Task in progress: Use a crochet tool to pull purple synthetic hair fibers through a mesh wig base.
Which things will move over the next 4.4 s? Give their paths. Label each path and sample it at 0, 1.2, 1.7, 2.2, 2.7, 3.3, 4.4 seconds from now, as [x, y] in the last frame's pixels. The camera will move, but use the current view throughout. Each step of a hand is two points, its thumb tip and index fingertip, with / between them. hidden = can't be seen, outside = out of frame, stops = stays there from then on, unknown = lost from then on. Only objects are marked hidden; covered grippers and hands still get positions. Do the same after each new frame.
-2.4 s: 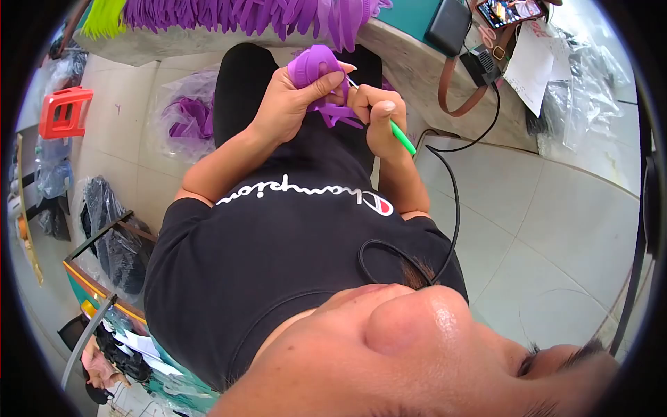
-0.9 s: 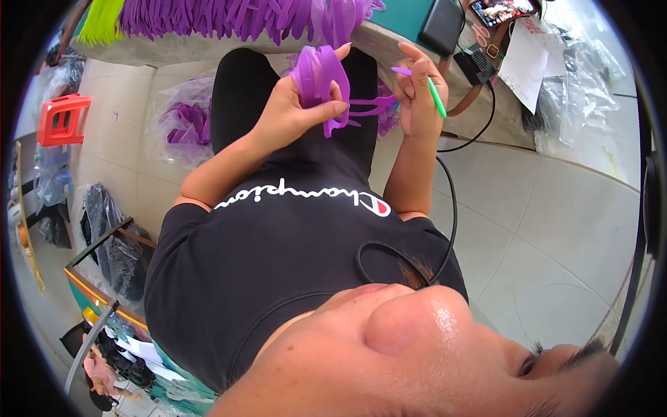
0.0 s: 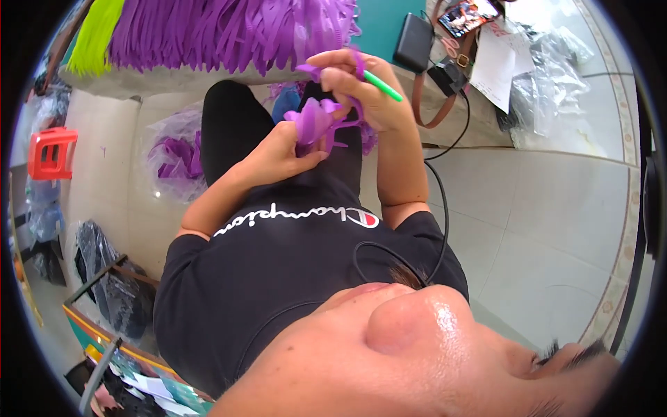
green-handled crochet tool: [379, 84] hidden hidden hidden [375, 108] [370, 110] [344, 139]
purple cut-out strip piece: [313, 125] [287, 121] [276, 111] [279, 85] [294, 88] [296, 87] [295, 94]
left hand: [319, 157]/[339, 122] [296, 132]/[306, 127] [283, 122]/[290, 122] [287, 96]/[289, 82] [297, 99]/[299, 78] [301, 97]/[300, 78] [297, 88]/[297, 86]

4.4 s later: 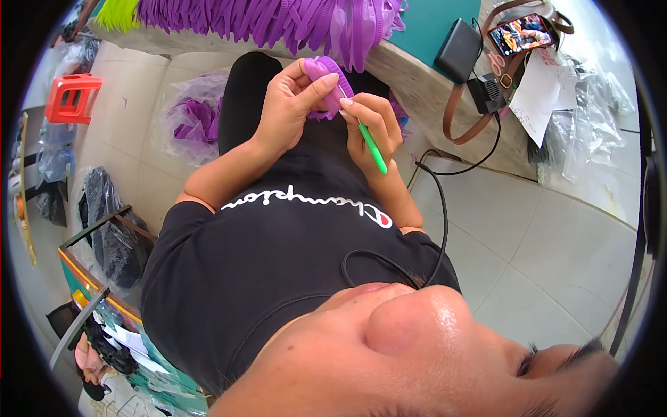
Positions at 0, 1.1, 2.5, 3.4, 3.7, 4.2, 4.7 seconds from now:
green-handled crochet tool: [369, 142] [393, 124] [430, 138] [441, 144] [430, 125] [415, 122] [385, 134]
purple cut-out strip piece: [326, 83] [334, 88] [375, 90] [373, 83] [342, 89] [335, 87] [334, 84]
left hand: [330, 77]/[330, 75] [340, 95]/[335, 87] [353, 144]/[354, 113] [359, 98]/[358, 83] [352, 101]/[362, 92] [342, 90]/[351, 76] [345, 89]/[348, 71]
right hand: [340, 109]/[345, 102] [355, 100]/[381, 105] [410, 90]/[423, 104] [408, 90]/[438, 104] [432, 96]/[407, 69] [387, 105]/[380, 101] [356, 99]/[361, 93]

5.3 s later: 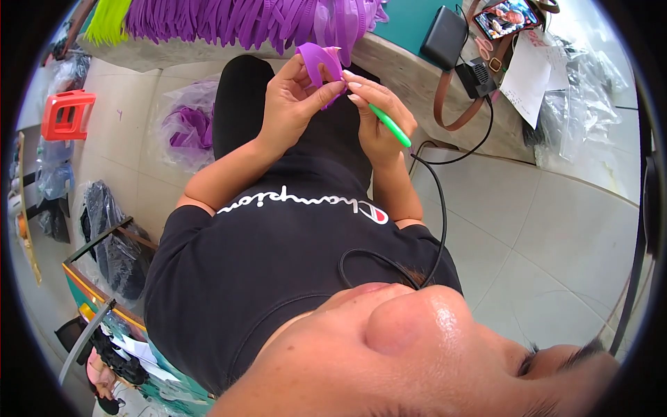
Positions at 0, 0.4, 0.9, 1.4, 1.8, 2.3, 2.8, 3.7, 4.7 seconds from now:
green-handled crochet tool: [387, 122] [408, 103] [415, 109] [402, 122] [389, 131] [411, 135] [406, 112] [428, 76] [365, 113]
purple cut-out strip piece: [322, 69] [316, 64] [310, 63] [305, 65] [313, 76] [309, 71] [310, 75] [317, 87] [305, 83]
left hand: [337, 84]/[333, 51] [333, 81]/[319, 37] [334, 82]/[307, 25] [302, 57]/[287, 26] [340, 96]/[313, 50] [339, 90]/[312, 40] [340, 89]/[307, 36] [329, 106]/[328, 48] [319, 87]/[324, 67]
right hand: [353, 92]/[356, 85] [378, 88]/[368, 84] [384, 85]/[376, 79] [363, 92]/[387, 98] [359, 99]/[380, 107] [416, 115]/[385, 96] [377, 95]/[367, 93] [395, 72]/[383, 71] [334, 91]/[338, 90]

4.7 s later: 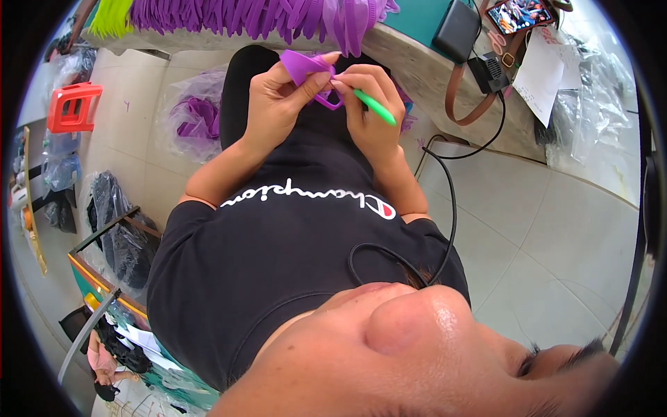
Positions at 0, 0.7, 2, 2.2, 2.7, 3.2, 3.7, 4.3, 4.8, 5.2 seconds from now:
green-handled crochet tool: [372, 104] [391, 87] [465, 103] [358, 101] [331, 67] [351, 66] [383, 52] outside outside outside
purple cut-out strip piece: [311, 73] [321, 83] [196, 66] [213, 63] [206, 73] [215, 78] [312, 61] outside hidden hidden
wide purple slotted sheet: hidden hidden hidden hidden hidden hidden hidden outside outside [373, 9]
thin translucent purple scrap: hidden hidden [372, 90] [334, 85] [308, 61] hidden hidden hidden hidden hidden
left hand: [324, 78]/[329, 57] [337, 106]/[340, 59] [154, 59]/[191, 41] [183, 52]/[223, 35] [176, 56]/[214, 41] [190, 61]/[225, 48] [311, 86]/[324, 89] [249, 2]/outside [225, 36]/[227, 26] [299, 61]/[308, 53]
right hand: [341, 81]/[345, 80] [365, 60]/[362, 61] [439, 57]/[443, 60] [344, 97]/[359, 86] [327, 65]/[324, 60] [348, 60]/[346, 47] [324, 32]/[359, 43] unknown

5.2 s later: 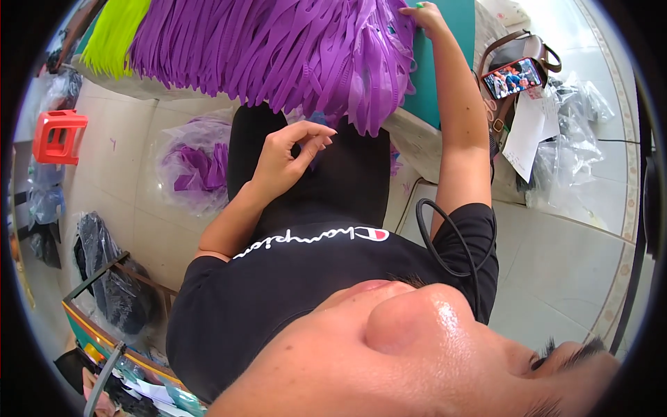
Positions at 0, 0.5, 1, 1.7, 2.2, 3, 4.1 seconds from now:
green-handled crochet tool: [419, 5] hidden hidden [362, 11] [470, 80] [425, 41] [425, 46]
wide purple slotted sheet: [380, 68] [440, 59] [502, 164] [367, 197] [359, 197] [345, 195] [344, 201]
left hand: [321, 140]/[330, 132] [329, 147]/[337, 145] [347, 154]/[350, 117] [355, 241]/[364, 228] [357, 234]/[365, 216] [356, 215]/[362, 205] [358, 243]/[362, 239]
right hand: [403, 7]/[414, 11] outside [577, 183]/[575, 146] outside [439, 49]/[448, 64] [422, 25]/[414, 26] [437, 29]/[428, 32]

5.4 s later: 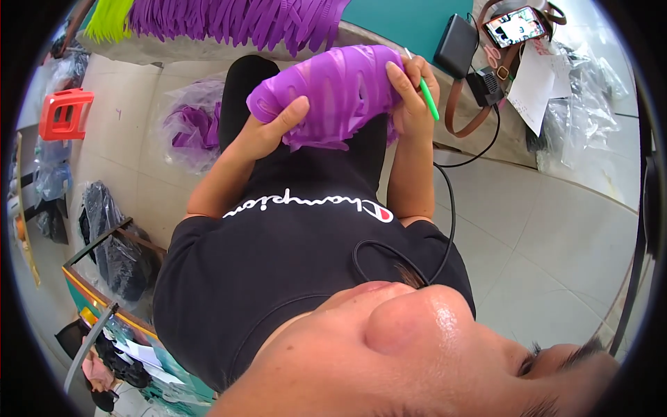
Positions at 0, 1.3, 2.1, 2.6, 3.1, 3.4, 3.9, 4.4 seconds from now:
green-handled crochet tool: [427, 96] [424, 103] [410, 104] [390, 113] [388, 116] [415, 103] [369, 111] [366, 130]
wide purple slotted sheet: [328, 94] [315, 98] [313, 103] [301, 101] [300, 100] [299, 102] [298, 103] [307, 101]
left hand: [302, 98]/[316, 77] [285, 85]/[310, 72] [318, 90]/[327, 81] [318, 95]/[325, 80] [319, 99]/[320, 80] [317, 98]/[317, 79] [315, 94]/[317, 85] [316, 95]/[328, 86]
right hand: [393, 68]/[413, 84] [393, 70]/[411, 86] [398, 72]/[377, 75] [355, 103]/[353, 96] [361, 90]/[362, 88] [384, 79]/[376, 79] [343, 103]/[362, 100] [340, 91]/[362, 111]

